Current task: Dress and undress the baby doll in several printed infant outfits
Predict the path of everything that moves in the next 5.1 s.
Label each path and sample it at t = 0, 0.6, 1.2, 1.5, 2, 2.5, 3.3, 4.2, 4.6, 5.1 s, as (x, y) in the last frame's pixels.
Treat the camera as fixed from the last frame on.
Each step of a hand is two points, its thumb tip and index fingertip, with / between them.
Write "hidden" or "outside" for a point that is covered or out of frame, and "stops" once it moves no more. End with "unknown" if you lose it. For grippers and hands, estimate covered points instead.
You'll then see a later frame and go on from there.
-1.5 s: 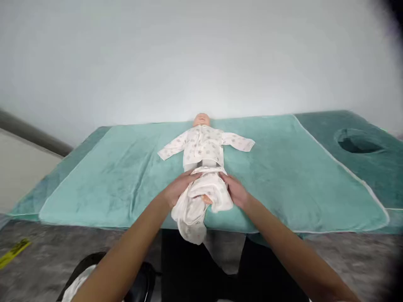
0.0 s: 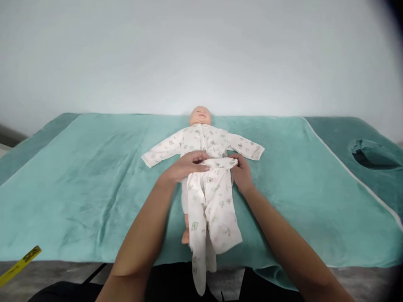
white printed baby pants: (211, 206) (204, 203) (201, 200) (203, 201) (200, 205) (209, 239) (193, 221) (199, 211) stops
white printed baby shirt: (203, 141) (203, 141) (203, 141) (203, 141) (203, 141) (203, 141) (203, 141) (200, 145) (205, 150) (204, 149)
left hand: (211, 168)/(211, 163) (191, 157)/(193, 153) (188, 153)/(192, 160) (195, 175)/(197, 172) (189, 160)/(195, 165) (180, 247)/(184, 233) unknown
right hand: (230, 164)/(227, 159) (195, 162)/(203, 164) (195, 178)/(195, 173) (202, 155)/(195, 163) (194, 180)/(191, 180) (194, 211)/(206, 204) (196, 203)/(198, 195) (209, 152)/(212, 155) (261, 148)/(262, 149) (224, 148)/(218, 138)

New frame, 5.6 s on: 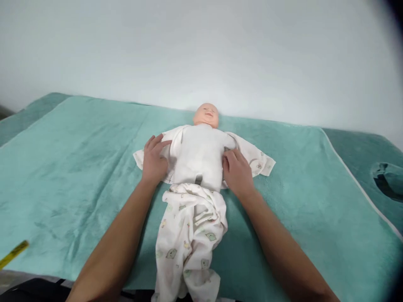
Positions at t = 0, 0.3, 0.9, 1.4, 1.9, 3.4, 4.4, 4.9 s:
white printed baby pants: (191, 235) (191, 235) (188, 242) (182, 243) (188, 234) (193, 209) stops
left hand: (163, 159)/(172, 143) (156, 161)/(167, 148) (180, 194)/(187, 186) (182, 179)/(184, 176) (188, 170)/(190, 167) (178, 134)/(175, 138) (179, 166)/(176, 164) (182, 156)/(178, 151)
right hand: (227, 159)/(223, 157) (224, 191)/(222, 186) (215, 201)/(216, 197) (199, 194)/(206, 201) (212, 179)/(210, 171) (221, 153)/(217, 143) (220, 151)/(224, 155) (223, 148)/(224, 150)

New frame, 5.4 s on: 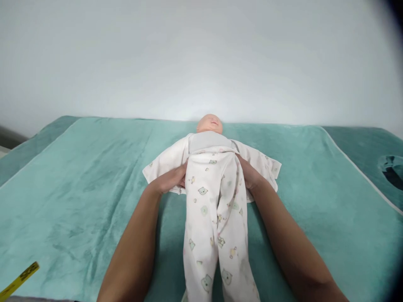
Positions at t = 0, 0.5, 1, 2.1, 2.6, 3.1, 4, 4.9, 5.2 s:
white printed baby pants: (215, 214) (206, 214) (204, 215) (198, 211) (203, 213) (204, 217) (208, 215) (208, 204) (208, 203)
left hand: (196, 170)/(194, 177) (185, 172)/(188, 172) (189, 177)/(194, 162) (189, 164)/(189, 157) (190, 163)/(189, 160) (188, 162)/(187, 157) (184, 148)/(180, 151) (188, 139)/(188, 140) (185, 150)/(189, 149)
right hand: (225, 154)/(218, 153) (230, 159)/(227, 160) (235, 162)/(229, 158) (225, 163)/(230, 159) (224, 162)/(229, 157) (225, 165)/(229, 161) (230, 151)/(228, 154) (227, 141)/(226, 144) (228, 151)/(227, 152)

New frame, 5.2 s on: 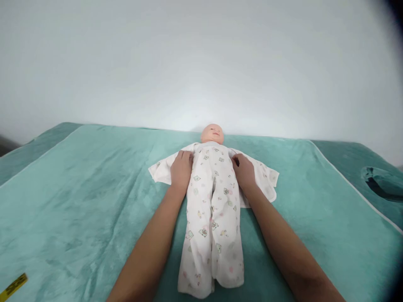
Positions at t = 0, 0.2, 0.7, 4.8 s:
left hand: (191, 158)/(194, 157) (193, 169)/(198, 169) (201, 166)/(200, 160) unknown
right hand: (232, 160)/(230, 161) (230, 168)/(225, 166) (230, 165)/(225, 160) (224, 176)/(220, 171)

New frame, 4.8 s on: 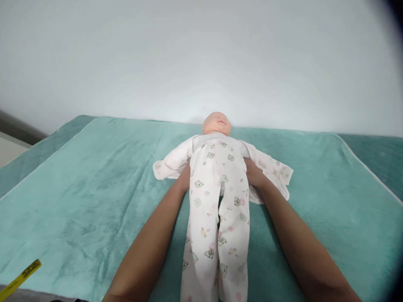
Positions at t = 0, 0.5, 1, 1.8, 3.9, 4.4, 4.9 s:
white printed baby pants: (217, 214) (215, 210) (212, 208) (213, 209) (229, 192) (229, 192) (228, 201)
white printed baby shirt: (220, 163) (220, 163) (220, 163) (220, 163) (225, 170) (227, 178) (227, 180)
right hand: (231, 172)/(227, 167) (228, 165)/(226, 164) (232, 162)/(230, 161) (238, 152)/(238, 152) (253, 193)/(250, 187) (285, 211)/(267, 204) (239, 248)/(231, 220)

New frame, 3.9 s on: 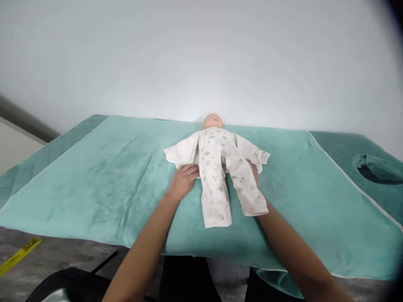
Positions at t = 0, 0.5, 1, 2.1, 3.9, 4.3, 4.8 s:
white printed baby pants: (220, 172) (220, 172) (218, 177) (223, 185) (218, 180) stops
white printed baby shirt: (216, 151) (217, 155) (216, 156) (216, 156) (216, 140) (216, 153) (215, 153)
left hand: (194, 176)/(202, 176) (192, 178)/(198, 176) (206, 193)/(199, 201) (222, 250)/(224, 248) (209, 143)/(213, 141) (202, 127)/(204, 129) (211, 127)/(215, 124)
right hand: (237, 170)/(235, 166) (258, 178)/(246, 175) (224, 202)/(219, 184) (246, 245)/(236, 243) (229, 147)/(223, 147) unknown

